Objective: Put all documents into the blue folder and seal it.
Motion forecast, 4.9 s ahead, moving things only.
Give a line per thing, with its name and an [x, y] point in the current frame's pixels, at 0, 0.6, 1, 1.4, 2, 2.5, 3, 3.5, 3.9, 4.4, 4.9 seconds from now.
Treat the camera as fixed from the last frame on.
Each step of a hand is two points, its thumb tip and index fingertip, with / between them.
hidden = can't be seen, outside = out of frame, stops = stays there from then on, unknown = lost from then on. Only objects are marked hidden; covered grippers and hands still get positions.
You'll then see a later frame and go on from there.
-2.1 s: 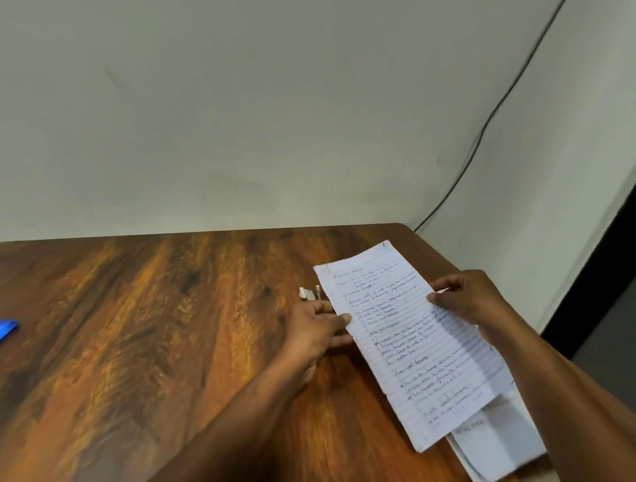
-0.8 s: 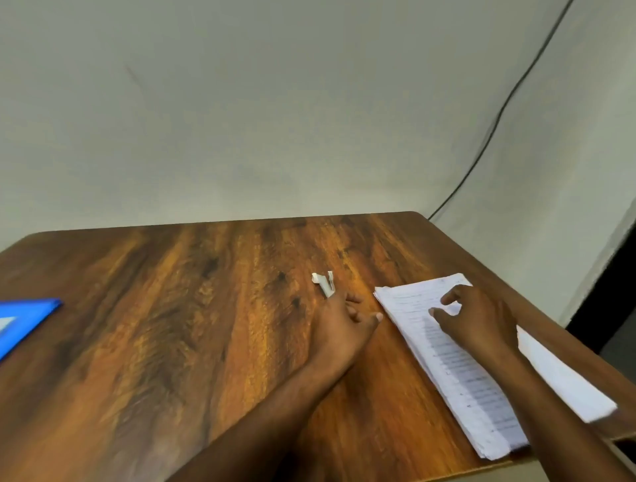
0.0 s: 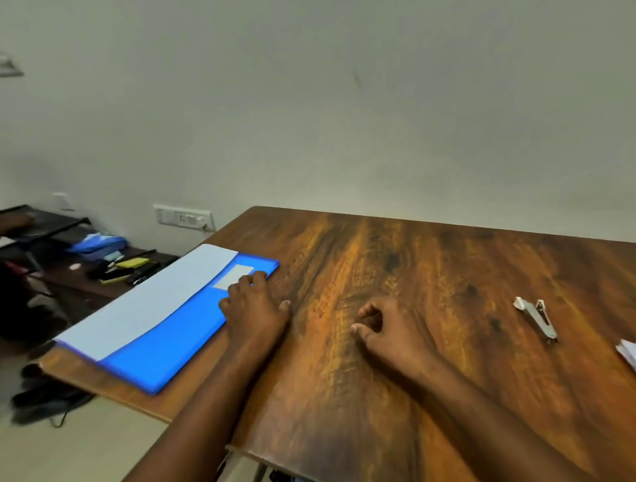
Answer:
blue folder with white flap: [169, 316] [215, 313] [312, 314] [353, 308] [377, 314] [396, 332] [395, 333] [411, 324] [417, 324] [378, 323] [375, 324]
left hand: [290, 297]/[262, 273] [306, 304]/[285, 309] [359, 334]/[361, 328] [370, 352]/[383, 336] [410, 350]/[379, 314] [377, 373]/[382, 326] [394, 315]/[379, 304] [427, 287]/[446, 302] [491, 386]/[478, 319] [459, 338]/[421, 309] [495, 386]/[480, 340]
right hand: [353, 325]/[360, 316] [343, 323]/[348, 317] [404, 325]/[409, 317] [428, 336]/[434, 322] [425, 367]/[425, 359] [445, 394]/[440, 341] [438, 389]/[441, 354] [465, 317]/[461, 302] [525, 306]/[530, 303] [510, 351]/[506, 321] [480, 349]/[490, 326]

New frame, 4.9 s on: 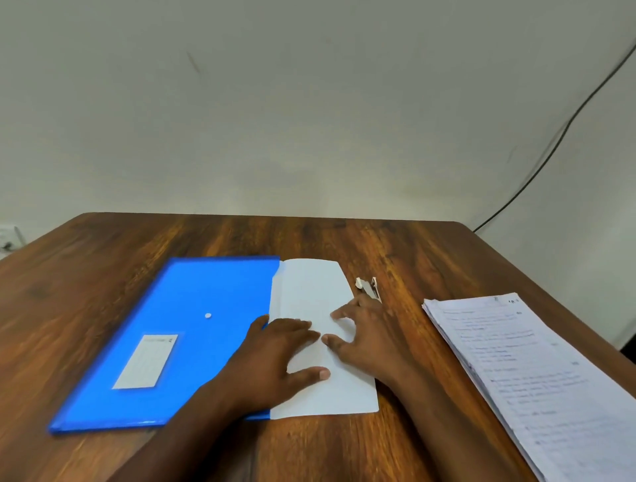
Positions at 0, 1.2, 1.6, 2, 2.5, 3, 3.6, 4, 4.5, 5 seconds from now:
handwritten lined document: [522, 378] [507, 379] [478, 378] [468, 375] [471, 366] [479, 367] [472, 368] [475, 372] stops
stack of paper documents: [532, 380] [508, 386] [479, 387] [467, 386] [469, 380] [474, 380] stops
left hand: [327, 368]/[321, 326] [412, 322]/[405, 306] [393, 321]/[381, 304] [396, 324]/[384, 303] [387, 305]/[381, 297] [401, 315]/[387, 315] [390, 321]/[394, 322] [398, 318]/[393, 310] [403, 316]/[395, 309] [402, 330]/[389, 305]
right hand: [321, 334]/[331, 310] [486, 337]/[512, 331] [442, 323]/[464, 306] [408, 308]/[402, 300] [430, 300]/[430, 295] [453, 285]/[454, 293] [419, 312]/[413, 289] [438, 304]/[435, 294] [451, 307]/[454, 290] [455, 308]/[462, 297]

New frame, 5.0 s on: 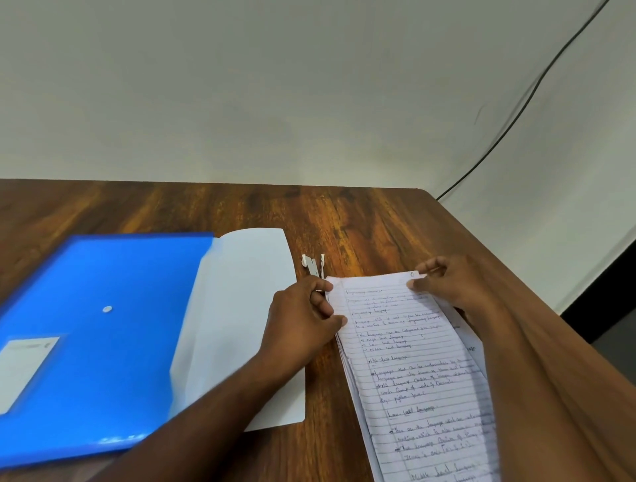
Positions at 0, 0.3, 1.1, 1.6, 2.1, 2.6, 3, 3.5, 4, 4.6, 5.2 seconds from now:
handwritten lined document: [413, 378] [416, 375] [425, 387] [423, 388] [422, 386] [422, 386] [422, 387] [421, 387] [422, 392] [424, 389] [423, 378]
left hand: [347, 316]/[333, 288] [349, 315]/[326, 277] [335, 320]/[349, 315] [338, 321]/[348, 314] [340, 321]/[348, 314] [339, 320]/[348, 312] [343, 320]/[337, 312] [345, 318]/[348, 311] [339, 319]/[348, 317] [339, 322]/[348, 316] [348, 313]/[339, 284]
right hand: [408, 287]/[417, 274] [419, 287]/[417, 274] [448, 268]/[442, 254] [424, 275]/[424, 263] [432, 263]/[435, 252] [444, 280]/[446, 273] [458, 284]/[464, 281] [461, 237]/[436, 253] [425, 276]/[424, 270] [457, 270]/[455, 272] [474, 276]/[469, 281]

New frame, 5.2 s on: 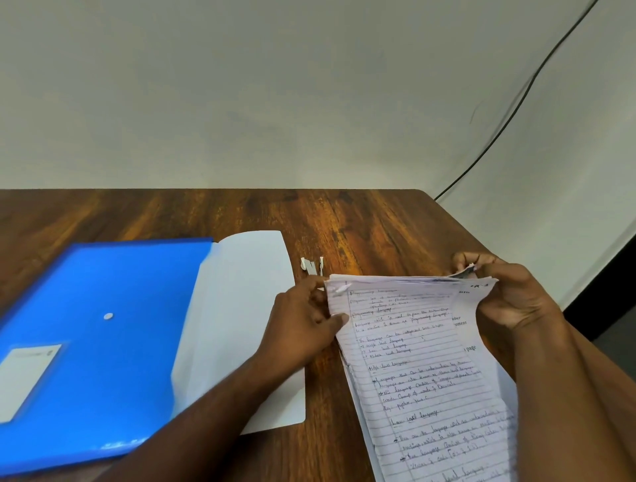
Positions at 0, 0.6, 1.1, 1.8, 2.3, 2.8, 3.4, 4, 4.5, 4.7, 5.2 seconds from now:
handwritten lined document: [422, 378] [413, 363] [402, 337] [386, 252] [371, 243] [333, 226] [390, 273] [398, 290] [388, 291] [371, 300] [360, 329]
stack of paper documents: [427, 376] [421, 358] [406, 333] [401, 252] [386, 243] [342, 220] [394, 263] [403, 279] [392, 280] [377, 289] [371, 320]
left hand: [347, 315]/[337, 286] [337, 305]/[336, 296] [326, 279]/[323, 271] [346, 267]/[342, 256] [332, 274]/[328, 261] [349, 272]/[331, 246] [296, 285]/[294, 262] [333, 310]/[317, 282] [321, 308]/[309, 273] [290, 306]/[290, 269] [273, 308]/[284, 277]
right hand: [471, 275]/[466, 280] [443, 276]/[430, 263] [433, 300]/[424, 273] [422, 266]/[428, 244] [406, 287]/[407, 267] [384, 285]/[399, 255] [454, 274]/[461, 256] [452, 302]/[463, 278] [482, 282]/[474, 263] [510, 238]/[483, 212] [386, 266]/[354, 231]

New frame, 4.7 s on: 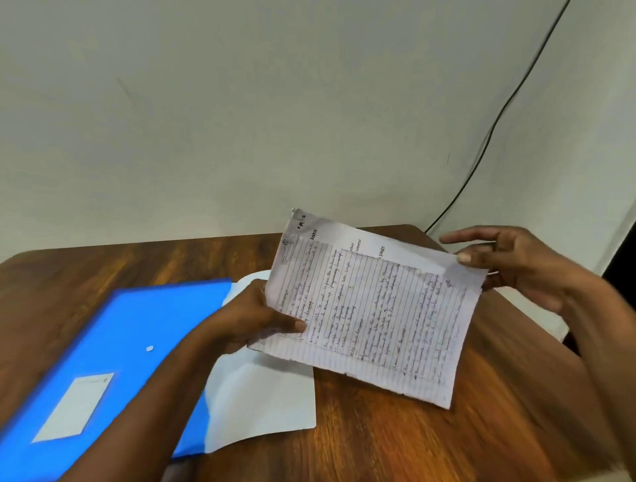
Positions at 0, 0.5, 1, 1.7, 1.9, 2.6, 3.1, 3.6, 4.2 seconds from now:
handwritten lined document: [366, 318] [359, 342] [352, 348] [289, 324] [288, 327] [279, 333] [255, 335] [241, 349] [279, 314]
stack of paper documents: [370, 308] [367, 334] [362, 342] [298, 322] [296, 325] [289, 331] [264, 332] [252, 349] [290, 313]
blue folder with white flap: [154, 366] [154, 366] [154, 366] [145, 372] [144, 372] [138, 373] [130, 374] [126, 374] [131, 372]
left hand: [301, 328]/[300, 298] [288, 329]/[295, 304] [271, 318]/[274, 301] [224, 331]/[188, 326] [222, 327]/[190, 332] [199, 329]/[189, 336] [189, 325]/[187, 330] [188, 320]/[184, 328] [194, 321]/[188, 329]
right hand: [461, 260]/[446, 242] [375, 289]/[349, 263] [356, 294]/[341, 283] [303, 293]/[297, 288] [303, 303]/[299, 297] [297, 311]/[296, 302] [275, 311]/[278, 302] [264, 324]/[264, 313] [299, 294]/[302, 283]

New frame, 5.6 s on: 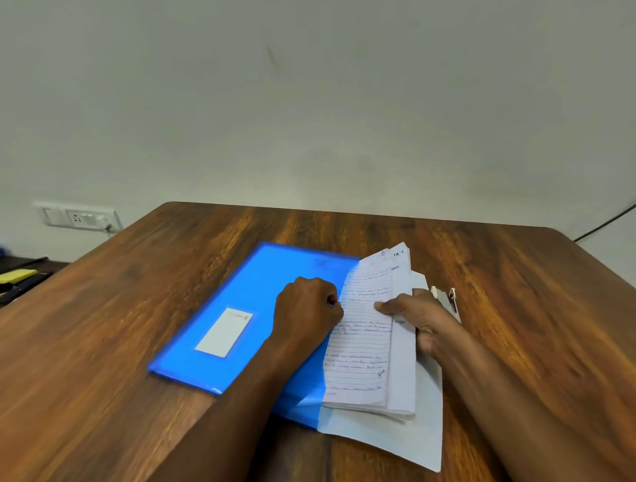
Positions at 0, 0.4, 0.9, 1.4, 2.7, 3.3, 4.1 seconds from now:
handwritten lined document: [348, 333] [326, 333] [314, 332] [290, 324] [310, 333] stops
stack of paper documents: [360, 333] [338, 335] [327, 335] [300, 327] [313, 335] stops
blue folder with white flap: [283, 333] [285, 334] [290, 335] [312, 337] [327, 343] stops
left hand: [329, 306]/[325, 314] [323, 286]/[310, 280] [243, 287]/[227, 297] [259, 293]/[242, 295] [359, 310]/[342, 286] [422, 374]/[395, 319] [422, 363]/[379, 316]
right hand: [378, 313]/[376, 298] [383, 313]/[379, 306] [376, 319]/[376, 311] [355, 312]/[354, 310] [419, 308]/[447, 295] [427, 309]/[455, 317] [411, 324]/[451, 313]

